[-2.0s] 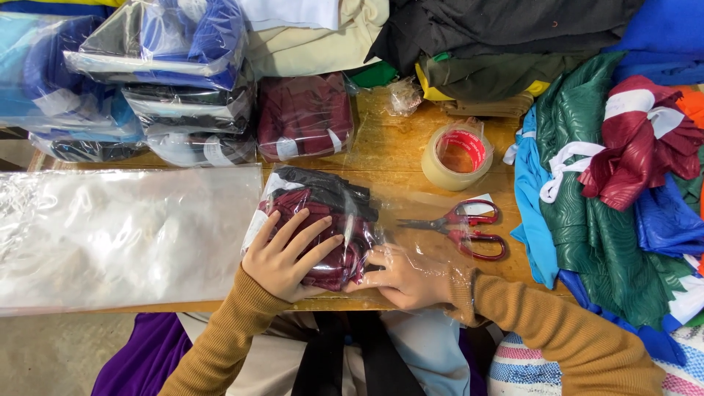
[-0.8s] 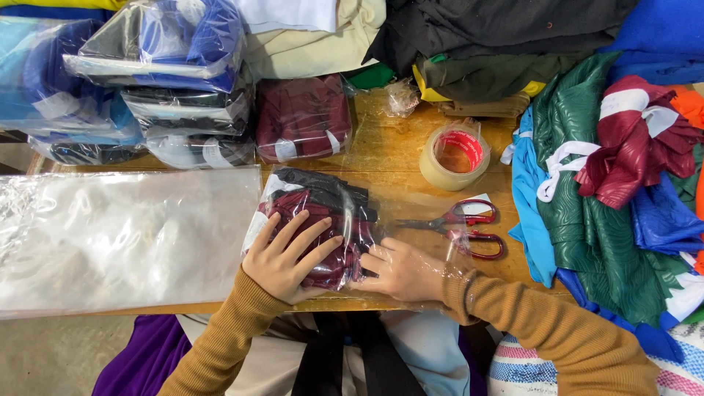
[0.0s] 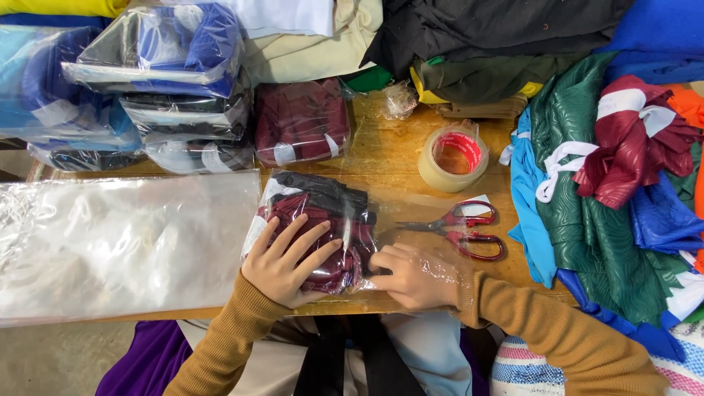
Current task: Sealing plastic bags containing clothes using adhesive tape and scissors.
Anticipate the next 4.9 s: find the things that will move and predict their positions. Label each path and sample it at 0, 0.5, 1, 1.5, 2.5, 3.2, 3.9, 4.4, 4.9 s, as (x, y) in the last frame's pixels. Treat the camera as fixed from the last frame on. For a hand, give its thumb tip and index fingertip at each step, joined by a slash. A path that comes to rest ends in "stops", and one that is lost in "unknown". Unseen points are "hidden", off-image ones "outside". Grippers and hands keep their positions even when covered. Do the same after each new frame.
clear plastic bag of maroon and black clothes: (329, 233) (329, 232) (330, 232) (328, 232) (300, 212) (315, 205) (325, 229) (339, 234) (338, 233)
left hand: (338, 288)/(339, 241) (334, 286)/(339, 241) (337, 286)/(339, 241) (335, 285)/(336, 241) (258, 248)/(248, 239) (283, 230)/(264, 175) (297, 264)/(285, 233) (324, 261)/(347, 251) (317, 267)/(345, 245)
right hand: (385, 280)/(371, 285) (400, 261)/(383, 263) (384, 280)/(382, 286) (390, 278)/(373, 280) (510, 209)/(511, 196) (388, 239)/(407, 218) (486, 232)/(456, 246) (397, 273)/(390, 269) (363, 276)/(354, 273)

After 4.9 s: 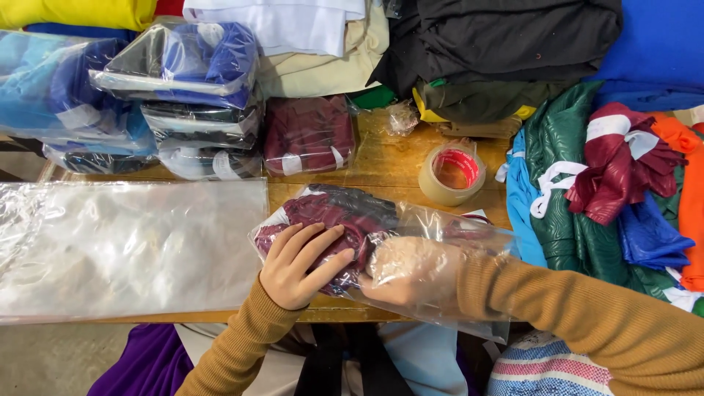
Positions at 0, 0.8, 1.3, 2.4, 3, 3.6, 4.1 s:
clear plastic bag of maroon and black clothes: (348, 238) (341, 231) (341, 228) (338, 222) (347, 219) (368, 238) (353, 240)
left hand: (328, 268)/(355, 248) (326, 258)/(333, 231) (326, 255)/(332, 228) (339, 267)/(322, 214) (328, 230)/(309, 198) (339, 258)/(320, 223) (339, 253)/(354, 242)
right hand: (370, 280)/(361, 277) (351, 272)/(338, 245) (354, 270)/(331, 237) (357, 259)/(321, 210) (434, 184)/(450, 139) (588, 232)/(623, 203) (447, 272)/(400, 259)

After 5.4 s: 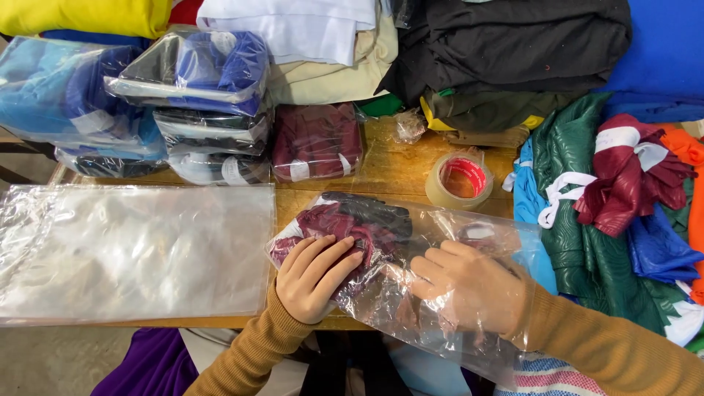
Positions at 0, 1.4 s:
left hand: (345, 270)/(358, 253) (336, 233)/(333, 213)
right hand: (432, 276)/(433, 292) (406, 190)/(383, 181)

